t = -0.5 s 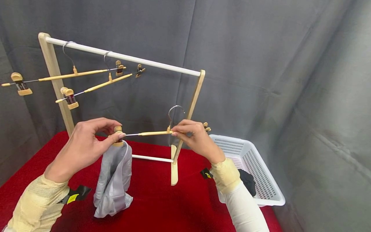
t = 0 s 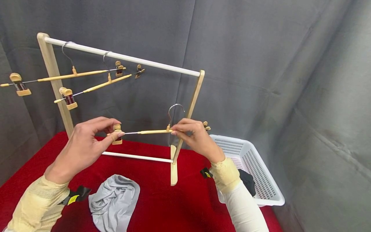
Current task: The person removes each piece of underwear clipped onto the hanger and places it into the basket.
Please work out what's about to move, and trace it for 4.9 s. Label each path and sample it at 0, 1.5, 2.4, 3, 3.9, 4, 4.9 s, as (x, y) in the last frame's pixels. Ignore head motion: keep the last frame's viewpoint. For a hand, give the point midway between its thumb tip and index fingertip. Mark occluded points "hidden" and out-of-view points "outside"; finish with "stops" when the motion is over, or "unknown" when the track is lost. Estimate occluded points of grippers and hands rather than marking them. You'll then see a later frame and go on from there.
wooden clip hanger: (168, 131) (162, 133) (153, 129) (148, 130) (143, 131) (143, 131) (141, 128)
light gray underwear: (115, 202) (115, 202) (115, 202) (110, 208) (107, 202) (108, 201) (159, 176)
left hand: (126, 132) (158, 136) (149, 132) (146, 134) (141, 135) (140, 134) (138, 132)
right hand: (174, 133) (168, 135) (148, 164) (119, 205) (116, 192) (117, 190) (165, 167)

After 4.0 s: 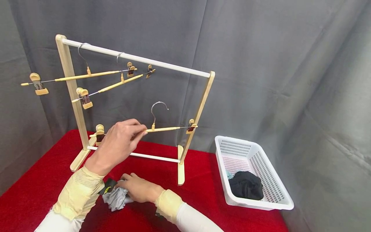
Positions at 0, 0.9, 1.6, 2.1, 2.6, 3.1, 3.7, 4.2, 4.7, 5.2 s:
wooden clip hanger: (153, 130) (151, 127) (149, 127) (148, 128) (149, 128) (149, 127) (150, 124) (147, 113) (148, 101) (150, 88)
light gray underwear: (117, 198) (168, 175) (220, 156) (243, 165) (247, 173) (242, 175) (243, 175) (238, 172) (236, 165) (241, 165)
left hand: (150, 134) (148, 131) (147, 131) (146, 132) (147, 133) (147, 131) (147, 128) (144, 118) (145, 106) (148, 94)
right hand: (126, 188) (173, 166) (224, 152) (245, 159) (248, 168) (244, 170) (243, 170) (241, 163) (231, 163) (228, 169)

